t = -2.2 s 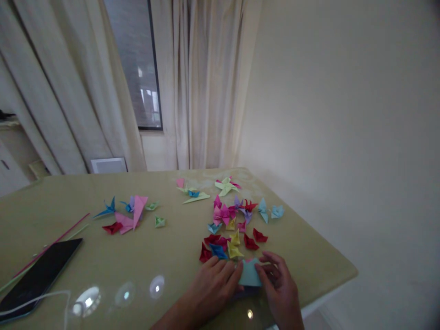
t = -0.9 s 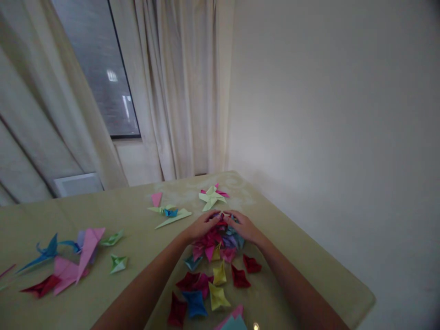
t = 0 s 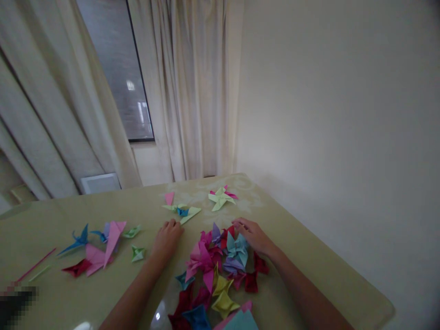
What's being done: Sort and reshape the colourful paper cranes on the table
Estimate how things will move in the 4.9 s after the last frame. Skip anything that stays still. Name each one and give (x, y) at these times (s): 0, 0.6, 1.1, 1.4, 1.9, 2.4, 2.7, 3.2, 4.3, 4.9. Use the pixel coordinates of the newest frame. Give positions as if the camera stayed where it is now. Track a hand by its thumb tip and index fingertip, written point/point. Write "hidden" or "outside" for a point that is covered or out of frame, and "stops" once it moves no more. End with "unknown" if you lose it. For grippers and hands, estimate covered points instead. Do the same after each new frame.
light green paper plane: (190, 214) (193, 215) (224, 226) (239, 231) outside outside outside outside outside outside
blue paper boat: (182, 213) (182, 213) (182, 213) (182, 213) (182, 213) (186, 219) (196, 215) (187, 270) (178, 284) (178, 284)
green paper boat: (138, 254) (138, 254) (138, 254) (138, 254) (138, 254) (138, 254) (138, 254) hidden (180, 247) (200, 279)
green paper boat: (132, 232) (132, 232) (132, 232) (132, 232) (132, 232) (132, 232) (132, 232) (132, 232) (132, 232) (151, 232)
left hand: (177, 230)/(179, 230) (177, 231)/(182, 232) (209, 223)/(209, 228) (211, 230)/(211, 235) (182, 234)/(184, 222) (185, 226)/(188, 226) (192, 220)/(192, 216) (177, 261)/(183, 265) (171, 246)/(170, 250) (144, 227)/(153, 222)
right hand: (234, 222)/(230, 226) (234, 227)/(225, 227) (234, 222)/(233, 221) (243, 234)/(239, 230) outside outside/(246, 319) outside/(245, 318) (255, 329)/(247, 314) (250, 313)/(243, 299) (210, 285)/(210, 270)

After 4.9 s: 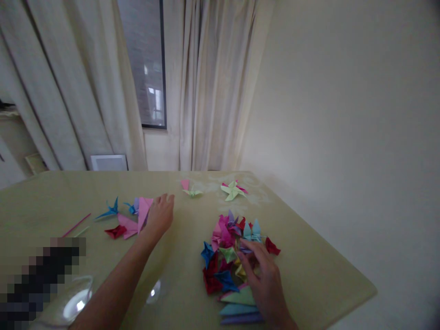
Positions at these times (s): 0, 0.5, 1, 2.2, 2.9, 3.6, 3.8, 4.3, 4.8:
green paper boat: (179, 211) (203, 212) (249, 243) (254, 263) stops
light green paper crane: (192, 192) (192, 192) (192, 192) (192, 192) (197, 193) (253, 217) (252, 213) (244, 220) (240, 227)
pink paper plane: (144, 212) (144, 212) (144, 212) (144, 212) (144, 212) (144, 212) (144, 212) (147, 208) (166, 219)
bunch of colourful paper cranes: (234, 230) (234, 230) (239, 231) (234, 220) (235, 223) stops
left hand: (172, 206)/(177, 203) (207, 218)/(210, 214) (225, 233)/(225, 235) (224, 208)/(221, 202) (195, 203)/(196, 196) (250, 215)/(250, 213) (235, 206)/(234, 205) (161, 221)/(157, 213) (160, 223)/(161, 226)
right hand: (243, 253)/(240, 244) (239, 245)/(240, 232) (260, 242)/(256, 242) (261, 208)/(256, 207) (257, 209)/(250, 210) (252, 220)/(248, 215) (255, 218)/(251, 218) (245, 226)/(242, 221) (247, 224)/(242, 216)

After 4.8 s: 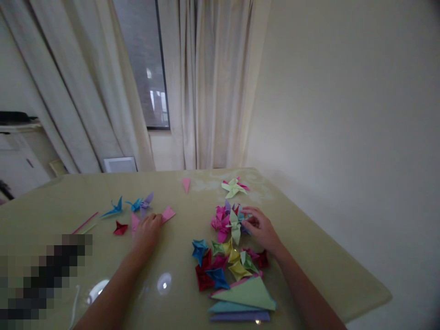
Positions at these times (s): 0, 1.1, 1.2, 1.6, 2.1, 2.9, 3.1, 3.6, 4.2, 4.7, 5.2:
pink paper plane: (165, 216) (184, 211) (217, 222) (238, 275) (236, 286) (234, 287) (234, 288) (234, 286) hidden hidden hidden
pink paper plane: (135, 225) (135, 225) (135, 225) (135, 225) (156, 240) (162, 226) (176, 234) (225, 310) (233, 287) (233, 292) (235, 294)
red paper boat: (120, 228) (120, 228) (120, 228) (120, 228) (120, 228) (120, 228) (120, 228) (120, 228) (120, 228) (132, 221) (143, 225)
left hand: (159, 220)/(162, 223) (177, 216)/(178, 219) (204, 228)/(204, 236) (175, 235)/(177, 235) (148, 243)/(158, 237) (162, 231)/(163, 228) (171, 237)/(176, 234) (211, 313)/(219, 298) (196, 261)/(197, 261) (133, 230)/(131, 221) (146, 226)/(144, 222)
right hand: (243, 221)/(239, 213) (246, 217)/(242, 214) (240, 233)/(235, 216) (249, 268)/(246, 271) (251, 277)/(251, 261) (253, 274)/(251, 260) (254, 276)/(251, 260) (241, 312)/(237, 283) (256, 292)/(248, 289) (248, 283)/(253, 296) (248, 282)/(249, 274)

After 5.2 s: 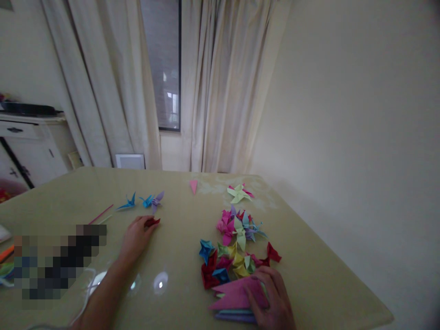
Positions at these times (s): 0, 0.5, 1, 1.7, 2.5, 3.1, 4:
red paper boat: (152, 222) (192, 240) (256, 258) hidden hidden hidden hidden
purple paper crane: (157, 200) (157, 200) (157, 200) (167, 209) (227, 226) (263, 208) (263, 224)
blue paper crane: (147, 201) (147, 201) (147, 201) (147, 201) (147, 201) (152, 204) (169, 213)
left hand: (155, 222)/(153, 219) (192, 240)/(191, 232) (219, 243)/(224, 232) (168, 216)/(170, 217) (198, 239)/(206, 236) (153, 207)/(148, 202) (165, 220)/(167, 217)
right hand: (251, 284)/(252, 277) (254, 296)/(252, 283) (267, 264)/(260, 260) (275, 252)/(270, 249) (234, 225)/(229, 224) (268, 209)/(267, 209) (266, 218)/(266, 220)

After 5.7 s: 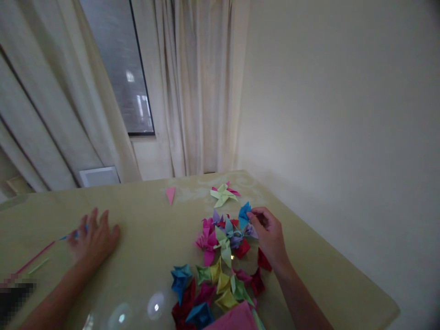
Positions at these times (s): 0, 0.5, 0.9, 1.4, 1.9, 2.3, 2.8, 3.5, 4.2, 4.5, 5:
pink paper plane: (170, 195) (170, 195) (170, 195) (171, 191) (182, 202) (166, 204) (189, 251) (240, 318) (239, 329) outside outside
blue paper crane: (244, 214) (229, 228) stops
blue paper crane: (77, 234) (98, 227) (204, 233) (239, 213) (244, 211) (248, 213) (248, 214) (247, 209) (258, 210) (257, 210) (243, 226)
left hand: (118, 223)/(112, 211) (105, 223)/(104, 222) (200, 217)/(203, 211) (185, 202)/(181, 195) (173, 210)/(175, 209) (161, 223)/(165, 220) (164, 265)/(167, 267) (221, 317)/(218, 305) outside/(219, 319) outside/(217, 304) (227, 254)/(226, 219)
right hand: (248, 212)/(248, 215) (240, 215)/(240, 213) (225, 232)/(224, 219) (243, 216)/(241, 216) (248, 211)/(247, 211) (251, 210)/(251, 210) (251, 211)/(254, 203) (250, 212)/(249, 205) (262, 206)/(260, 208) (260, 209)/(258, 210) (246, 225)/(241, 220)

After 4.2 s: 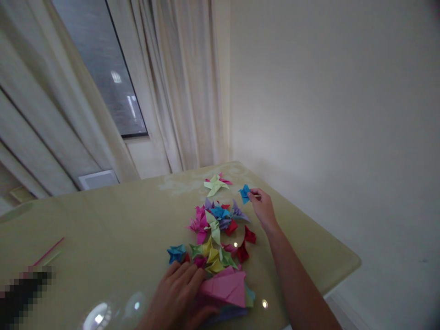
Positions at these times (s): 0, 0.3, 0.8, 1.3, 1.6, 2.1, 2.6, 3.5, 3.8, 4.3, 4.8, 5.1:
green paper boat: (227, 258) (227, 258) (227, 258) (227, 258) (227, 258) (227, 258) (224, 254) (222, 238) stops
light green paper crane: (214, 226) (214, 226) (213, 224) (203, 217) (202, 216) stops
blue paper crane: (219, 213) (219, 213) (218, 214) (208, 206) stops
blue paper crane: (245, 193) (244, 194) (233, 210) (229, 206) (227, 205) stops
bunch of colourful paper cranes: (216, 219) (216, 219) (218, 216) (211, 210) (210, 210) (205, 210) stops
bunch of colourful paper boats: (211, 257) (211, 257) (211, 257) (211, 257) (211, 257) (213, 259) (209, 251) (213, 241) (211, 235) stops
left hand: (217, 304)/(208, 280) (212, 293)/(207, 270) (219, 234)/(217, 205) (199, 223)/(199, 196) (192, 223)/(193, 202) (192, 268)/(198, 242) (195, 266)/(198, 239) (198, 260)/(199, 231) (203, 255)/(201, 225) (198, 250)/(187, 221) (198, 249)/(198, 226) (199, 250)/(200, 227)
right hand: (247, 189)/(247, 192) (247, 192)/(245, 194) (236, 208)/(231, 204) (223, 218)/(226, 196) (224, 219)/(226, 197) (217, 227)/(219, 215) (213, 253)/(211, 234) (229, 250)/(230, 220) (222, 245)/(223, 218) (222, 249)/(218, 222) (222, 246)/(216, 227) (222, 244)/(221, 224)

